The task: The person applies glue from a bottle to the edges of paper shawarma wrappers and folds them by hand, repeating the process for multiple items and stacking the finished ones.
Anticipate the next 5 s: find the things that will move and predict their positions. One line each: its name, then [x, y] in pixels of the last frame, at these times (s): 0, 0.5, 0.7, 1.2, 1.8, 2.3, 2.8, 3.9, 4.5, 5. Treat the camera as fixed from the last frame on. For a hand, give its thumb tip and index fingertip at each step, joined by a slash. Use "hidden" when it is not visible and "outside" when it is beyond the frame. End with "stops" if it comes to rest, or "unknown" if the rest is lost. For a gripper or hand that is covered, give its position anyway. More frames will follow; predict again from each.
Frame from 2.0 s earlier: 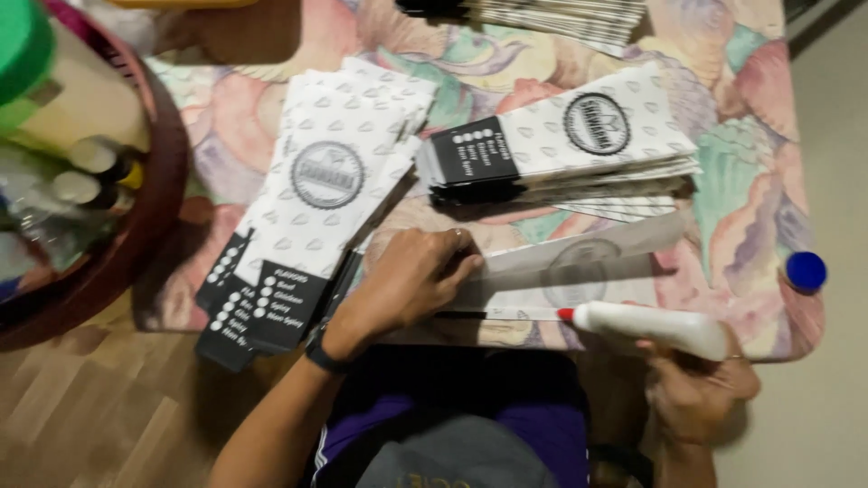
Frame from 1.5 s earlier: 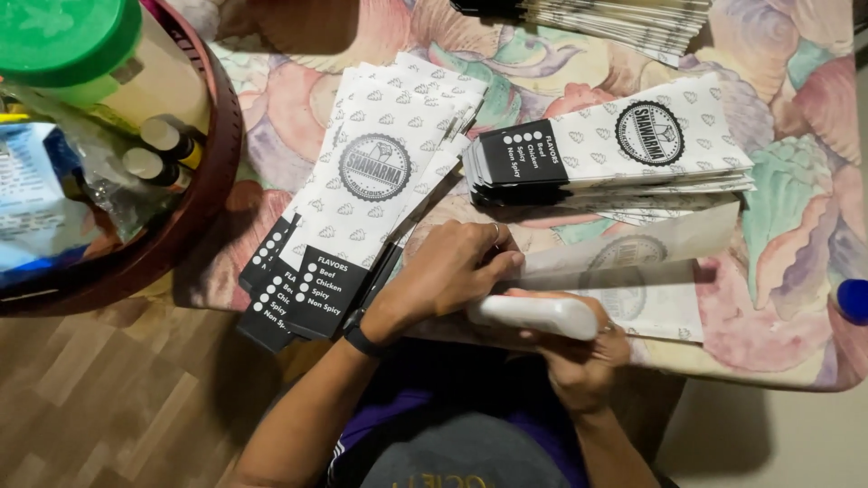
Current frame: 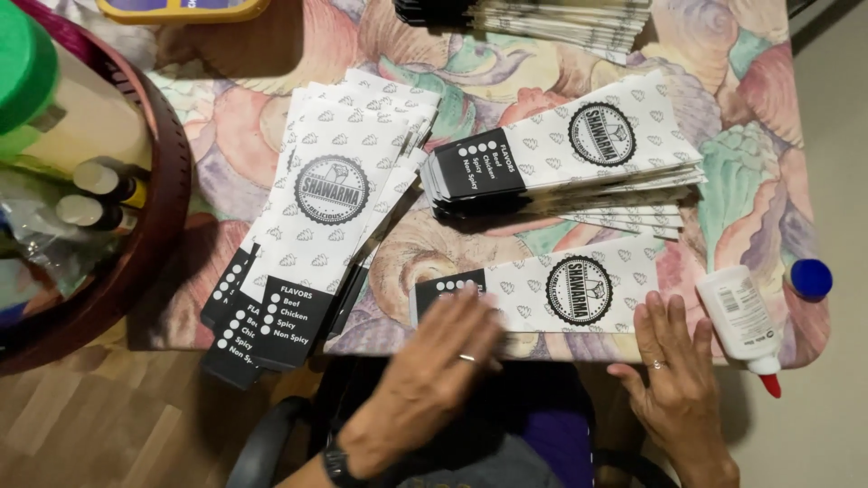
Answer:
white glue bottle with red tip: [740, 320] [740, 320] [740, 320] [740, 320] [814, 350] [710, 343] [760, 348] [760, 331] [745, 323] [745, 323]
black and white shawarma wrapper: [540, 291] [537, 326] [363, 230] [309, 228] stops
black and white shawarma wrapper: [566, 145] [566, 145] [565, 143] [553, 292] [556, 289] [564, 285] [564, 288] [555, 295] stops
left hand: [481, 349]/[502, 318] [453, 370]/[457, 349] [299, 280]/[271, 252] [454, 311]/[454, 295] [510, 326]/[506, 300] [496, 293]/[488, 299] [496, 289]/[489, 293] [501, 330]/[504, 310] [496, 347]/[522, 331] [505, 333]/[500, 327]
right hand: [607, 371]/[641, 310] [687, 263]/[691, 243] [586, 198]/[592, 149] [568, 340]/[558, 325] [799, 348]/[834, 364] [694, 347]/[742, 339] [748, 349]/[800, 356] [769, 334]/[788, 327] [591, 355]/[586, 314] [600, 332]/[597, 322]

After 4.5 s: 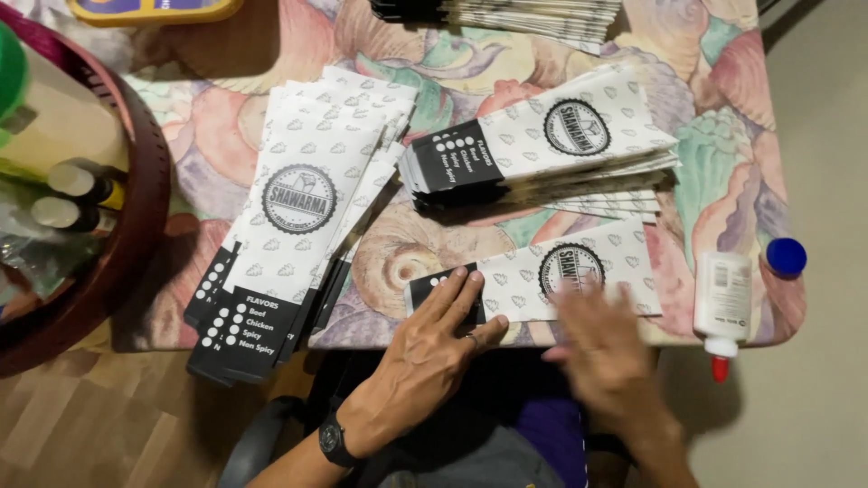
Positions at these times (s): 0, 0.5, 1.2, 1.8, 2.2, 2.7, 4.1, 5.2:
black and white shawarma wrapper: [536, 281] [533, 280] [536, 280] [526, 294] [520, 300] [522, 297] [284, 212] [284, 212]
black and white shawarma wrapper: [542, 138] [542, 138] [542, 138] [542, 138] [542, 138] [542, 138] [536, 274] [545, 267]
left hand: [479, 336]/[504, 318] [486, 321]/[481, 315] [438, 347]/[461, 320] [490, 358]/[502, 318] [498, 353]/[490, 310] [453, 334]/[409, 286] [470, 310]/[483, 287] [468, 277]/[463, 279]
right hand: [573, 340]/[567, 299] [581, 317]/[578, 307] [592, 349]/[615, 304] [574, 321]/[584, 288] [583, 299]/[604, 240] [583, 284]/[613, 234] [732, 313]/[759, 294] [726, 315]/[769, 316]

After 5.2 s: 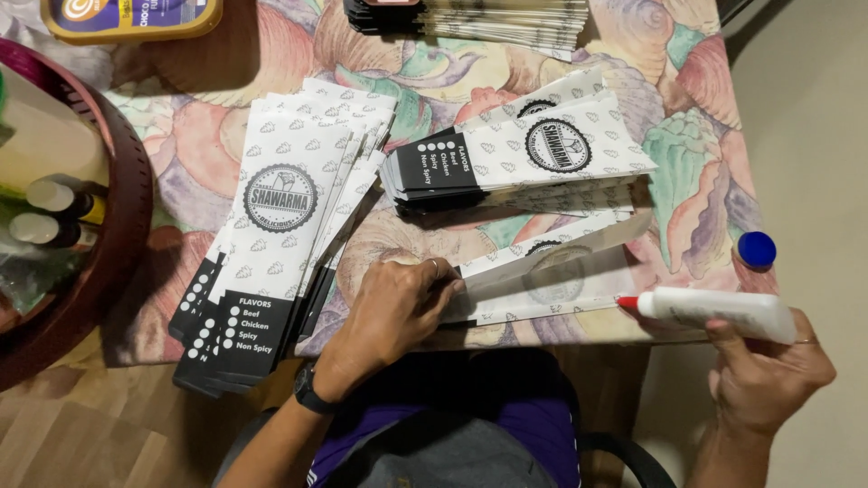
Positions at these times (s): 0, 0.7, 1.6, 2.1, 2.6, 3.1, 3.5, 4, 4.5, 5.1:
white glue bottle with red tip: [715, 313] [492, 322] [691, 283] stops
black and white shawarma wrapper: [532, 272] [532, 266] [528, 277] [521, 282] stops
left hand: [456, 284]/[451, 286] [455, 274]/[446, 281] [456, 327]/[461, 307] [449, 329]/[449, 320] [424, 329]/[425, 322] [427, 320]/[422, 311] [411, 330]/[417, 320] [418, 332]/[422, 324] [427, 331]/[424, 320] [446, 352]/[456, 318]
right hand: [707, 313]/[748, 313] [484, 338]/[498, 307] [716, 276]/[734, 256] [576, 322]/[564, 309] [575, 316]/[569, 305] [575, 316]/[570, 305] [576, 317]/[572, 305] [588, 317]/[579, 305] [585, 312]/[581, 302] [588, 319]/[588, 306]

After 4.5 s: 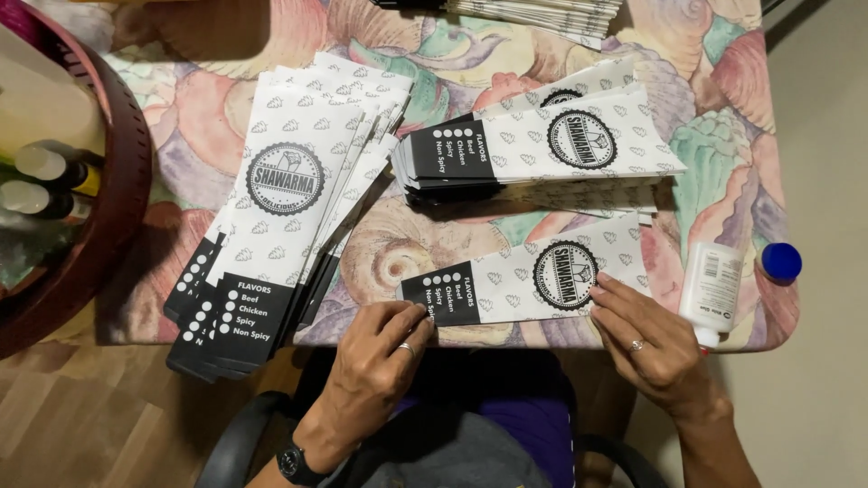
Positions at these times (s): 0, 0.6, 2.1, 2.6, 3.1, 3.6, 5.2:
white glue bottle with red tip: [712, 290] [712, 290] [712, 290] [712, 290] [712, 290] [712, 290] [722, 325]
black and white shawarma wrapper: [529, 282] [528, 284] [528, 285] [530, 282] [490, 313] [313, 204] [283, 219]
black and white shawarma wrapper: [545, 145] [545, 145] [545, 145] [545, 145] [545, 145] [550, 153] [548, 271]
left hand: [429, 328]/[428, 317] [448, 350]/[461, 317] [500, 314]/[471, 259] [434, 333]/[392, 279] [454, 338]/[463, 303] [268, 254]/[248, 227] [459, 270]/[454, 278]
right hand: [596, 318]/[593, 307] [599, 325]/[600, 311] [529, 307]/[546, 238] [556, 313]/[615, 220] [583, 286]/[635, 239] [595, 199]/[583, 169] [693, 319]/[758, 294]

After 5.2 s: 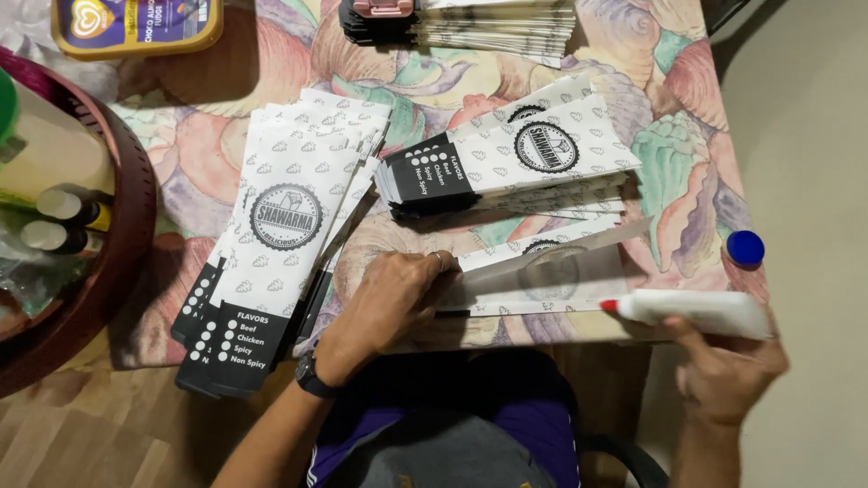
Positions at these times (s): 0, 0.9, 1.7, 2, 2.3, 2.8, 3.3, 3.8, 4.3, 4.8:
white glue bottle with red tip: [694, 312] [524, 307] [698, 285] [682, 285] stops
black and white shawarma wrapper: [526, 272] [525, 261] [517, 279] [518, 279] [513, 279] [514, 277] [512, 277] [515, 277] [513, 280] [508, 283]
left hand: [445, 277]/[440, 285] [453, 260]/[448, 263] [452, 315]/[468, 305] [457, 320]/[470, 312] [462, 318]/[468, 313] [466, 319]/[466, 310] [438, 337]/[438, 319] [479, 304]/[464, 251] [458, 332]/[463, 279] [412, 327]/[422, 314]
right hand: [669, 309]/[726, 281] [503, 327]/[539, 300] [705, 286]/[732, 266] [601, 318]/[596, 303] [582, 311]/[581, 304] [578, 300]/[576, 297] [542, 308]/[558, 228] [539, 316]/[563, 227] [543, 307]/[563, 229] [546, 304]/[562, 231]

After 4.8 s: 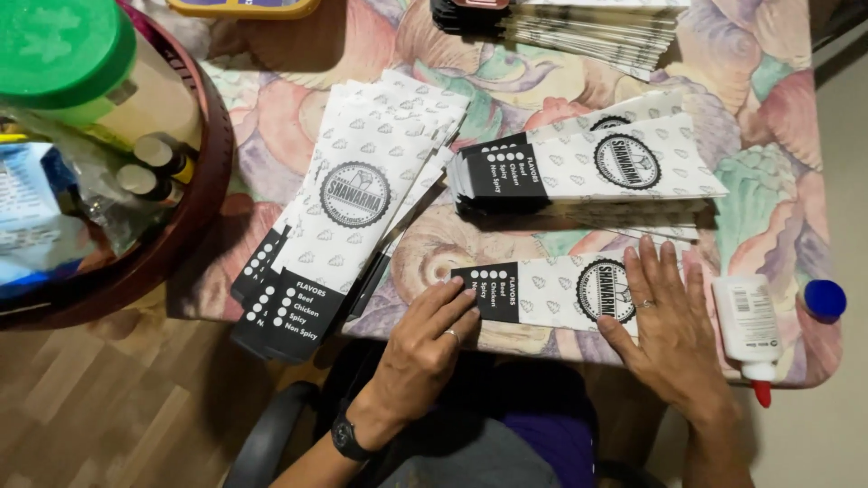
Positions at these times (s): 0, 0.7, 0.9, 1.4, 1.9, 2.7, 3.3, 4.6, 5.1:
white glue bottle with red tip: [747, 325] [747, 325] [747, 325] [747, 325] [747, 325] [747, 325] [747, 325] [730, 347] [773, 358]
black and white shawarma wrapper: [570, 293] [570, 293] [569, 293] [570, 293] [569, 292] [540, 302] [471, 264] [338, 221] [338, 221]
black and white shawarma wrapper: [590, 167] [590, 167] [590, 167] [590, 167] [590, 167] [590, 167] [593, 162] [576, 284] [579, 285]
left hand: [466, 322]/[476, 311] [465, 318]/[473, 312] [464, 318]/[470, 312] [486, 313]/[469, 315] [546, 308]/[542, 255] [541, 362]/[547, 297] [403, 312]/[392, 294] [494, 279]/[496, 280] [503, 273]/[495, 275]
right hand: [600, 321]/[630, 249] [601, 323]/[629, 249] [602, 325]/[627, 250] [600, 331]/[629, 249] [599, 333]/[630, 248] [566, 340]/[598, 258] [634, 213]/[643, 176] [711, 350]/[771, 334] [752, 355]/[810, 362]

